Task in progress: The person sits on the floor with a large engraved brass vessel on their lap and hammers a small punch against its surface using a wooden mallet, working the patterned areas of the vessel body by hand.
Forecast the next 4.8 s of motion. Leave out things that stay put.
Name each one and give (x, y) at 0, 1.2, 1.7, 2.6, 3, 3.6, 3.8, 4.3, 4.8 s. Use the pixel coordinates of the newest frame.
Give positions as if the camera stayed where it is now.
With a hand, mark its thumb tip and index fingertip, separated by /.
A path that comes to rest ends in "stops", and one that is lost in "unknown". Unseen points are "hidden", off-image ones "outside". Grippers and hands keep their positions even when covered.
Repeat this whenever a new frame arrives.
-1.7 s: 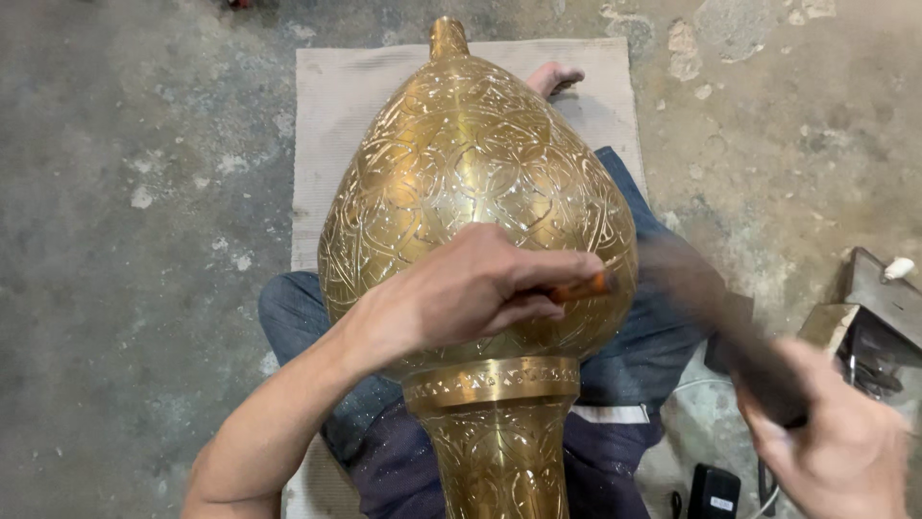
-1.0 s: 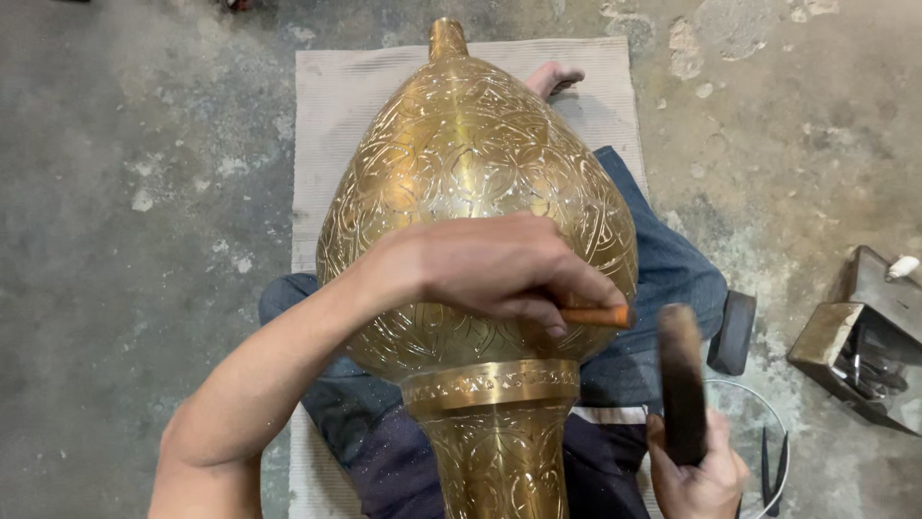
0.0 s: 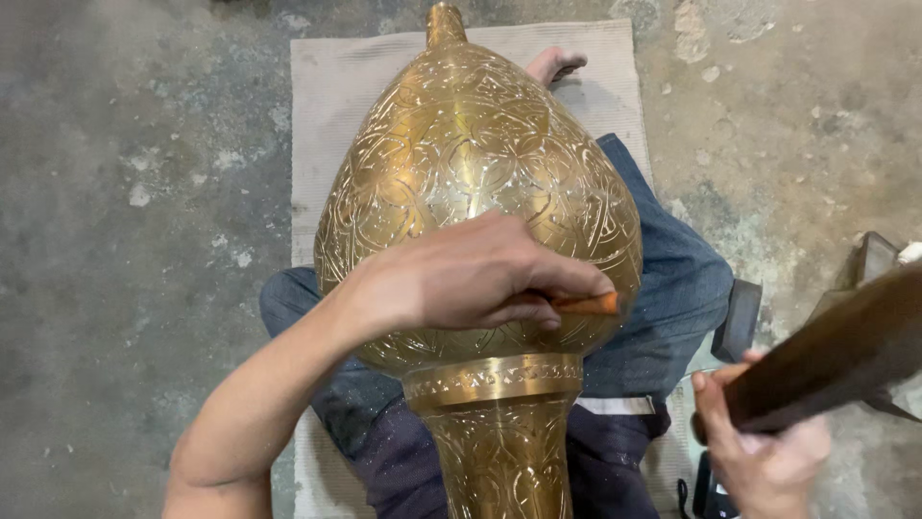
small orange-handled punch: (581, 304) (533, 255) (530, 259) (562, 292) (560, 293) (587, 315) (590, 327) (586, 312) (586, 317)
flat dark wooden mallet: (821, 358) (748, 214) (736, 263) (865, 251) (708, 323) (710, 360) (682, 363) (676, 368) (776, 364)
left hand: (573, 319)/(607, 308) (538, 285)/(545, 221) (539, 290)/(557, 241) (546, 317)/(573, 263) (551, 310)/(584, 278) (572, 317)/(615, 310) (571, 338)/(614, 324) (573, 332)/(615, 315) (579, 322)/(603, 323)
right hand: (705, 372)/(737, 368) (779, 289)/(808, 221) (780, 329)/(788, 276) (781, 364)/(805, 330) (777, 375)/(799, 341) (716, 397)/(756, 372) (689, 411)/(716, 377) (649, 407)/(682, 380) (684, 381)/(720, 362)

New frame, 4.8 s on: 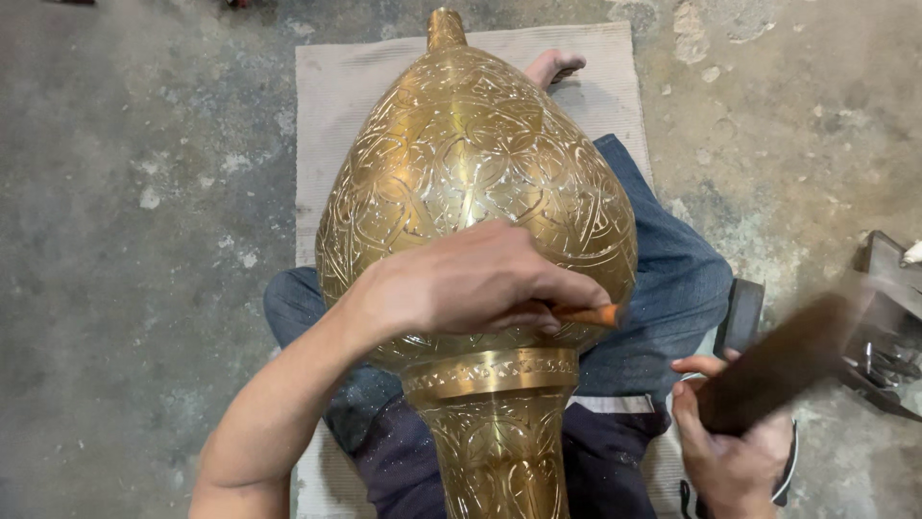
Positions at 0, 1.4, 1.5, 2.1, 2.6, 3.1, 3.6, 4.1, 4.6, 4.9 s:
small orange-handled punch: (583, 314) (507, 262) (507, 260) (529, 273) (540, 290) (541, 298) (506, 303) hidden hidden hidden
flat dark wooden mallet: (778, 363) (634, 231) (634, 232) (665, 215) (643, 268) (644, 291) (586, 264) (536, 327) (467, 351) (518, 354)
left hand: (576, 319)/(600, 320) (516, 282)/(514, 249) (518, 285)/(518, 247) (526, 294)/(531, 259) (535, 315)/(554, 271) (541, 320)/(551, 294) (502, 316)/(504, 313) (482, 334)/(489, 321) (488, 342)/(493, 320) (499, 359)/(505, 328)
right hand: (685, 381)/(721, 361) (724, 302)/(726, 222) (720, 295)/(722, 215) (749, 290)/(737, 214) (732, 330)/(713, 266) (726, 337)/(737, 272) (729, 322)/(700, 244) (703, 324)/(637, 251) (669, 322)/(620, 255) (662, 338)/(617, 272)

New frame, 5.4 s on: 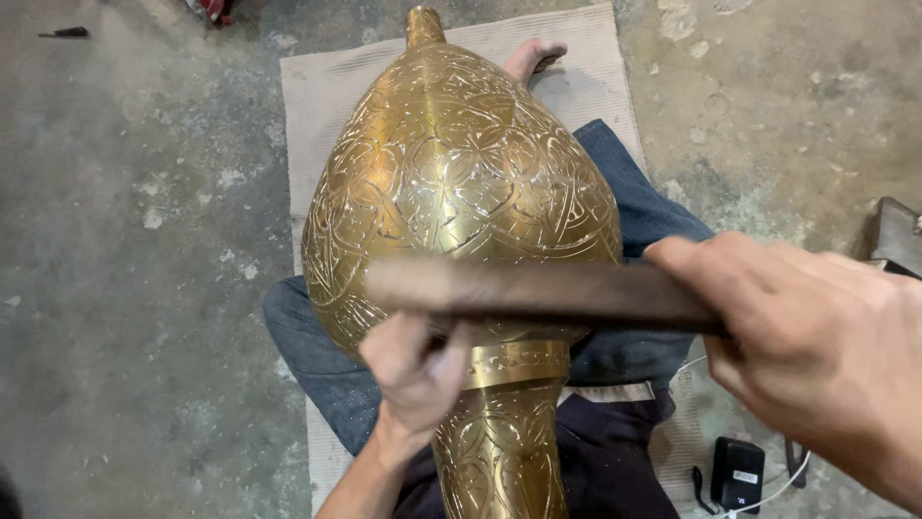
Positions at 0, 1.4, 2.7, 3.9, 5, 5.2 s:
small orange-handled punch: hidden (558, 232) (507, 245) (588, 275) (587, 242) (588, 241)
flat dark wooden mallet: (555, 294) (654, 228) (622, 194) (737, 301) (668, 246) (714, 254)
left hand: (474, 305)/(473, 300) (552, 261)/(569, 212) (520, 249)/(512, 228) (567, 301)/(610, 278) (577, 273)/(576, 245) (580, 272)/(588, 246)
right hand: (711, 315)/(674, 251) (726, 279)/(728, 216) (746, 190)/(709, 171) (656, 325)/(682, 301) (674, 308)/(700, 263) (687, 312)/(712, 268)

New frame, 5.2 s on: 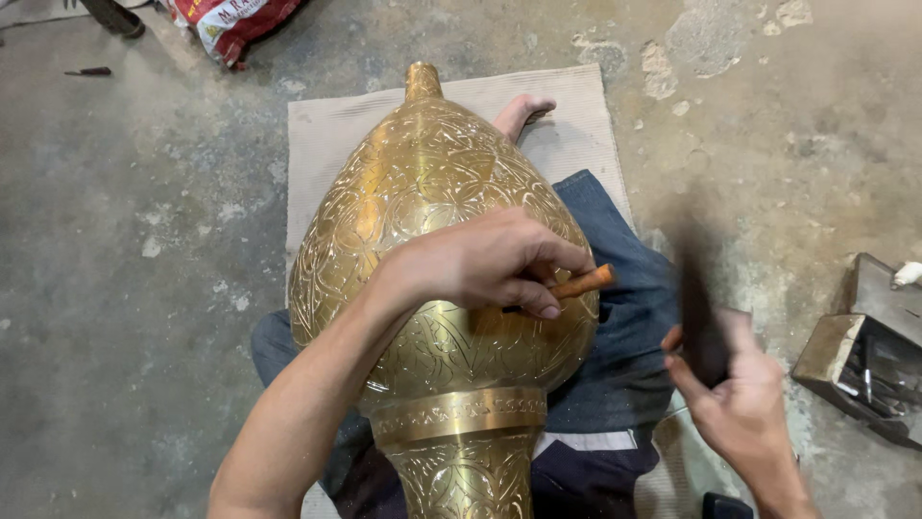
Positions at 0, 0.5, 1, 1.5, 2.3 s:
small orange-handled punch: (571, 287) (504, 290) (500, 287) (496, 284) (566, 296)
flat dark wooden mallet: (697, 303) (622, 292) (624, 277) (658, 222) (704, 313)
left hand: (562, 317)/(571, 292) (515, 304)/(509, 268) (502, 307)/(489, 288) (509, 302)/(503, 283) (551, 320)/(572, 288)
right hand: (672, 359)/(695, 317) (673, 361)/(668, 298) (768, 283)/(721, 222) (801, 291)/(749, 218) (767, 367)/(768, 321)

